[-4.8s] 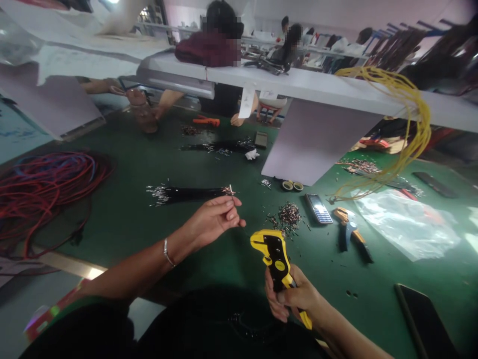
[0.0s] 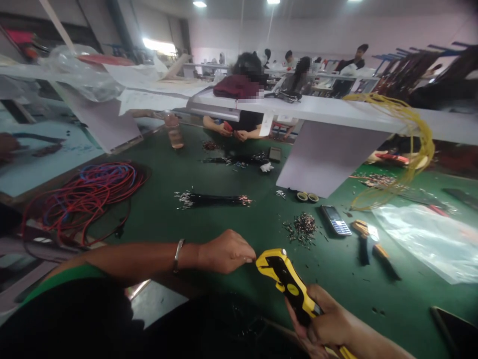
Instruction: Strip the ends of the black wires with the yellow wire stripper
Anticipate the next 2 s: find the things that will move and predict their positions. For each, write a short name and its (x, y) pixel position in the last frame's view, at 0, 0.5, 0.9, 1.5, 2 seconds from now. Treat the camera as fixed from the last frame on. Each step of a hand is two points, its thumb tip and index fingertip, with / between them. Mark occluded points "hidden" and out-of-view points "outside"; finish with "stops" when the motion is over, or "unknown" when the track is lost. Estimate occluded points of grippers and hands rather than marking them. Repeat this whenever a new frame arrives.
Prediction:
yellow wire stripper: hidden (303, 287) (295, 287) (286, 267) (284, 265)
short black wire: hidden hidden hidden (237, 212) (247, 209)
left hand: (251, 258)/(252, 272) (254, 257)/(253, 262) (245, 260)/(245, 262) (246, 222)/(247, 226) (253, 213)/(257, 217)

